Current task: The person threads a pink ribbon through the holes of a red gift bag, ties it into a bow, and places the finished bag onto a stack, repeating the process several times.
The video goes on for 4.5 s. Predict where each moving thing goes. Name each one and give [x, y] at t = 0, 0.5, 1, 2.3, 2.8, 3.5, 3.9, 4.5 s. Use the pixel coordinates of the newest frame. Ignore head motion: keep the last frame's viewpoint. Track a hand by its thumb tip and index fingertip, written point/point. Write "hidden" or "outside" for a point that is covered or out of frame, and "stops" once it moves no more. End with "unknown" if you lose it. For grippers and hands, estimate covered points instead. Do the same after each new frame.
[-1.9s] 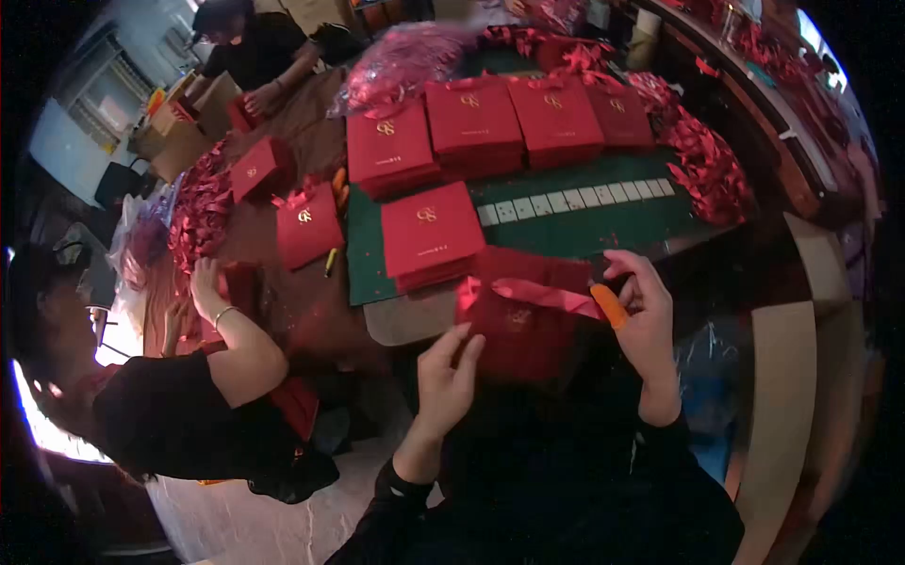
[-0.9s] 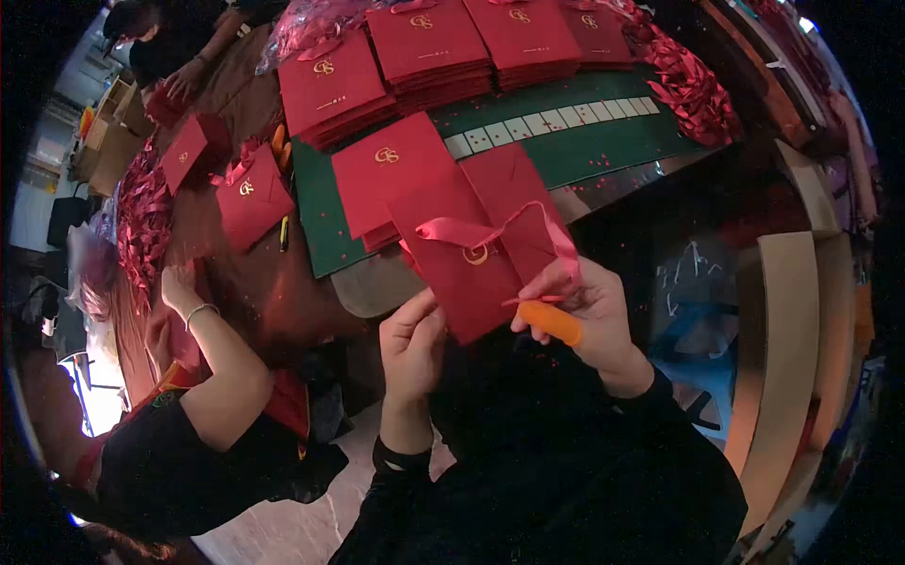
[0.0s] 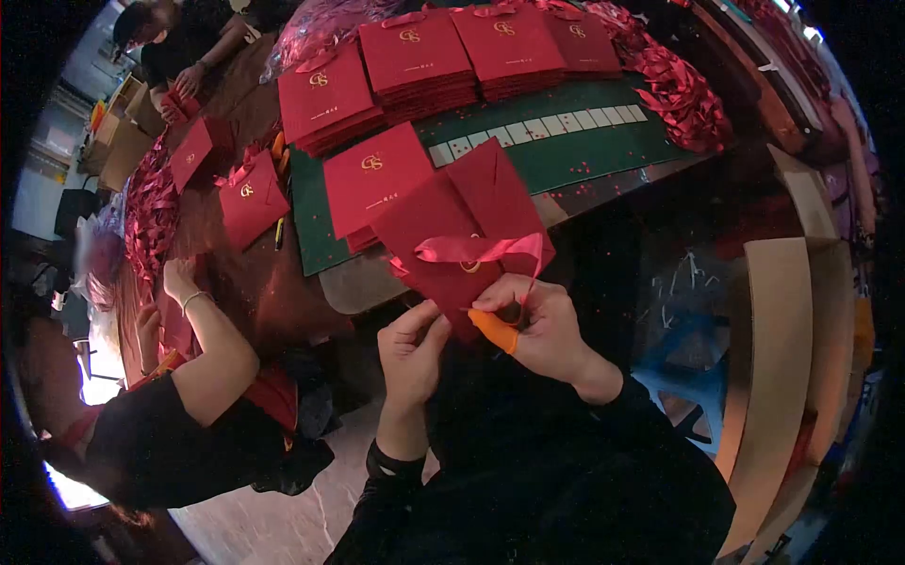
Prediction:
red gift bag with gold logo: [464, 237] [498, 231] [536, 267] [630, 244] outside [583, 34] stops
red gift bag with gold logo: [376, 175] [376, 175] [376, 175] [376, 175] [376, 175] [376, 175] [376, 175] [525, 183]
pink satin ribbon: [495, 249] [534, 249] [510, 261] [583, 241] outside [578, 11] stops
left hand: [445, 320]/[448, 298] [470, 314]/[470, 298] [448, 307]/[454, 310] [476, 274]/[470, 240] [458, 243]/[460, 221] [459, 251]/[464, 237] [410, 224]/[388, 175] [521, 218]/[521, 197]
right hand: [478, 321]/[486, 311] [497, 328]/[504, 307] [578, 272]/[560, 236] [662, 220]/[646, 189] [617, 26]/[596, 2] [589, 77]/[579, 35] [599, 78]/[588, 46] [642, 91]/[646, 91]

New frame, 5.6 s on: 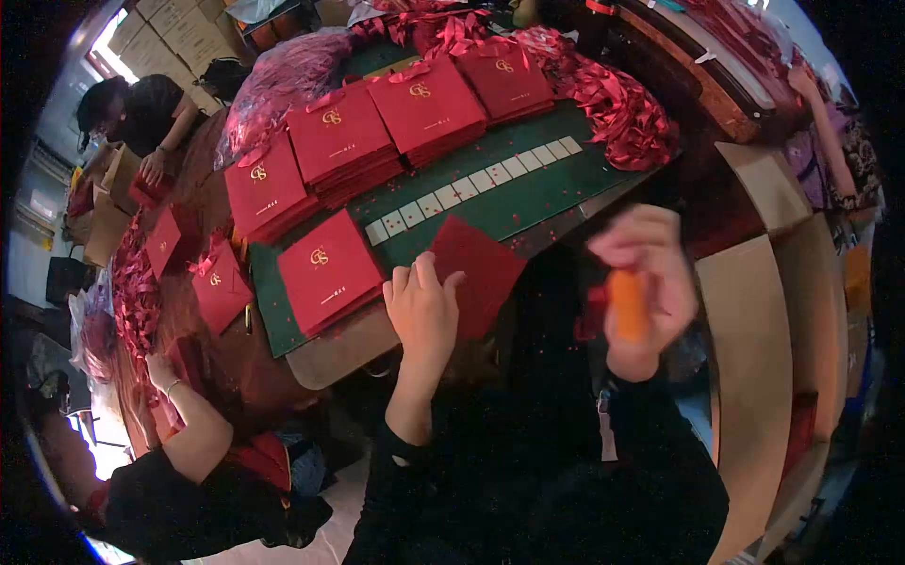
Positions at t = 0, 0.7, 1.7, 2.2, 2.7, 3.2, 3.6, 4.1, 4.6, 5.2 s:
red gift bag with gold logo: [470, 275] [470, 290] [482, 282] [475, 286] [457, 292] [461, 302] [461, 296] [457, 291] [460, 291] [485, 304]
pink satin ribbon: [591, 308] [578, 149] [559, 108] [577, 85] [524, 358] [434, 279] hidden hidden hidden hidden
left hand: [462, 279]/[433, 257] [435, 273]/[424, 256] [448, 277]/[444, 255] [442, 284]/[433, 268] [410, 286]/[412, 275] [413, 287]/[415, 276] [419, 294]/[415, 274] [426, 300]/[428, 270] [429, 303]/[428, 268] [448, 282]/[454, 265]
right hand: [598, 272]/[613, 249] [540, 60]/[535, 63] [509, 28]/[513, 33] [577, 34]/[573, 34] [468, 264]/[461, 263] [445, 287]/[445, 279] [440, 284]/[446, 278] [446, 283]/[452, 281] [450, 289]/[456, 286] [474, 285]/[473, 280]

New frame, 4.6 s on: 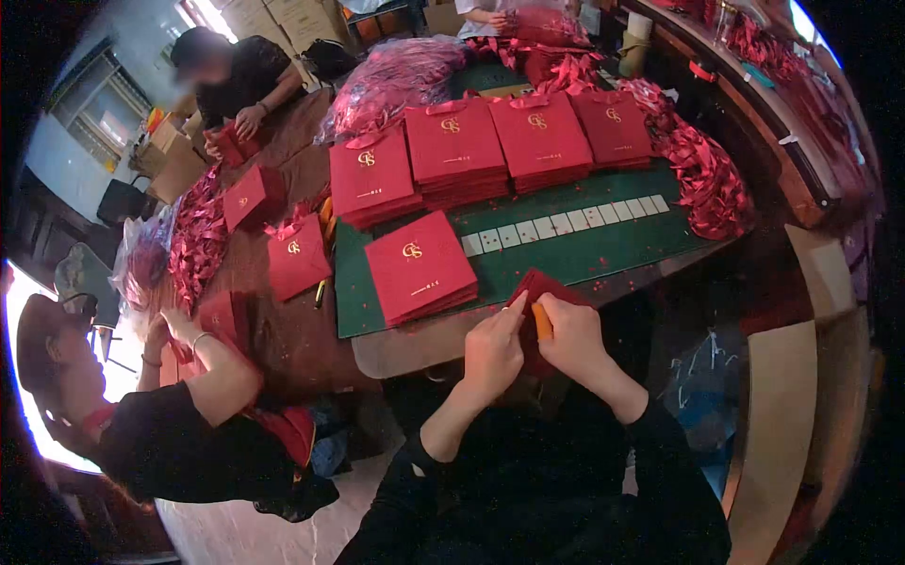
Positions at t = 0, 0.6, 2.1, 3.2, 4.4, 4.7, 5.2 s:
red gift bag with gold logo: [544, 318] [561, 336] [569, 315] [568, 296] [571, 295] [577, 286] [595, 282]
pink satin ribbon: hidden hidden [566, 317] [575, 278] [565, 277] [583, 280] [575, 278]
left hand: [517, 322]/[526, 289] [538, 307]/[545, 292] [541, 310]/[534, 275] [515, 307]/[518, 295] [529, 320]/[531, 307] [533, 319]/[538, 310] [535, 325]/[535, 318]
right hand: [538, 313]/[544, 312] [563, 315]/[564, 310] [587, 377]/[587, 381] [555, 311]/[555, 305] [538, 316]/[542, 311] [547, 353]/[562, 306] [606, 325]/[601, 303]

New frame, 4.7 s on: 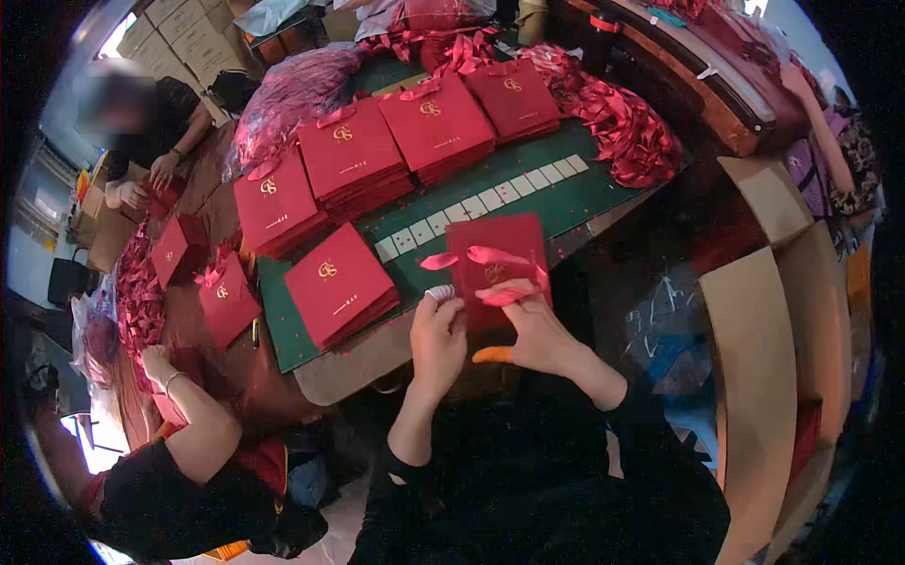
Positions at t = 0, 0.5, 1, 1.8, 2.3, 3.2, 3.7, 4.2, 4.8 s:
red gift bag with gold logo: [498, 268] [518, 259] [531, 253] [490, 235] [480, 232] [486, 254] [497, 279] stops
pink satin ribbon: [502, 261] [495, 260] [504, 258] [421, 249] [407, 250] [398, 274] hidden hidden hidden
pink satin ribbon: hidden hidden hidden hidden [612, 128] [693, 85] [493, 233] [489, 241] [476, 247]
left hand: [460, 312]/[462, 302] [464, 318]/[462, 311] [465, 304]/[470, 289] [393, 282]/[390, 261] [476, 265]/[463, 238] [468, 260]/[430, 221] [462, 259]/[451, 242] [453, 253]/[462, 243] [460, 252]/[469, 241]
right hand: [481, 345]/[485, 293] [540, 300]/[529, 279] [558, 291]/[542, 265] [504, 189]/[494, 170] [604, 155]/[601, 152] [803, 110]/[783, 55] [487, 238]/[483, 232] [485, 250]/[488, 246] [476, 254]/[478, 251]

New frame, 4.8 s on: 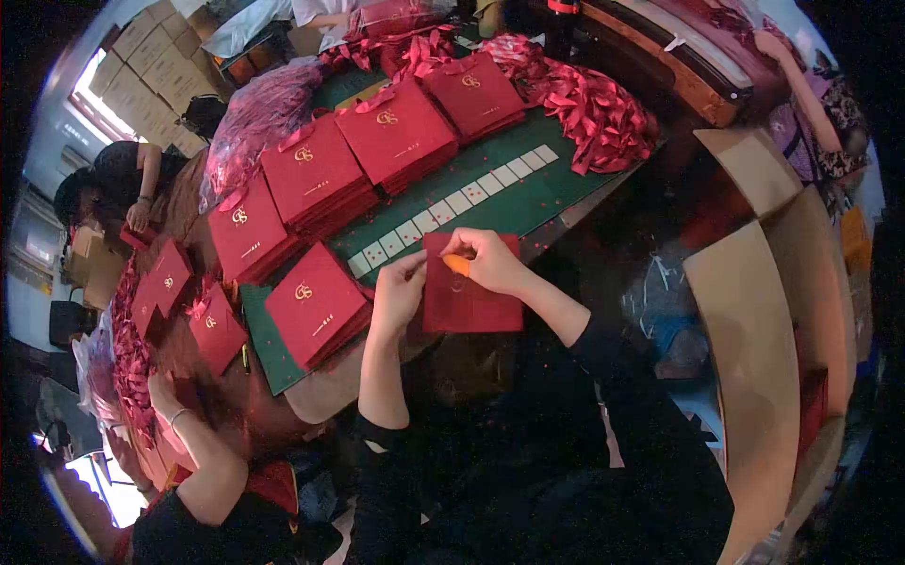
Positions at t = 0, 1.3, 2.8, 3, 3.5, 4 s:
pink satin ribbon: hidden hidden [378, 294] [381, 275] [375, 289] [376, 290]
pink satin ribbon: [444, 254] [434, 247] [481, 300] [471, 261] [465, 261] [460, 264]
left hand: [429, 262]/[437, 248] [430, 265]/[435, 252] [442, 282]/[417, 251] [409, 290]/[399, 271] [421, 313]/[420, 301] [426, 314]/[427, 303]
right hand: [445, 262]/[446, 259] [442, 262]/[450, 260] [546, 355]/[541, 358] [475, 297]/[465, 295] [451, 292]/[449, 288] [447, 309]/[448, 302]

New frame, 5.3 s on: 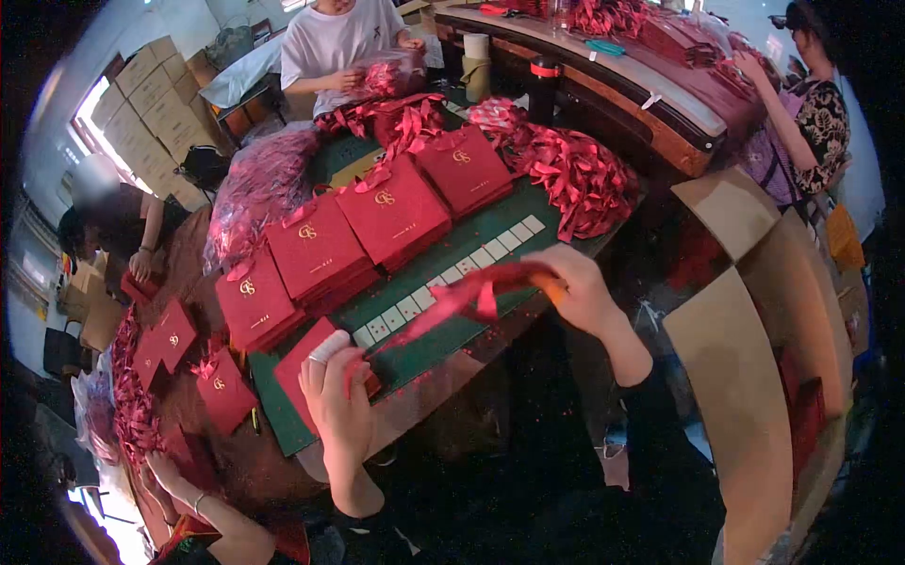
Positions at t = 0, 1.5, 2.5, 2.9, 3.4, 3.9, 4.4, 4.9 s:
red gift bag with gold logo: [488, 287] [462, 165] stops
red gift bag with gold logo: [304, 364] [400, 357] [455, 360] [459, 376] [460, 378] stops
pink satin ribbon: [478, 299] [447, 140] stops
pink satin ribbon: hidden [564, 191] [615, 316] [487, 389] [460, 350] [438, 350] [443, 370] [436, 352]
left hand: [365, 370]/[354, 349] [400, 398]/[395, 367] [444, 345]/[412, 329] [426, 361]/[414, 349] [425, 357]/[419, 348] stops
right hand: [536, 282]/[529, 260] [563, 187]/[557, 180] [757, 315]/[792, 257] [461, 346]/[456, 336] [448, 352]/[449, 346] [441, 355]/[445, 349] [437, 353]/[437, 352] [436, 352]/[438, 348]

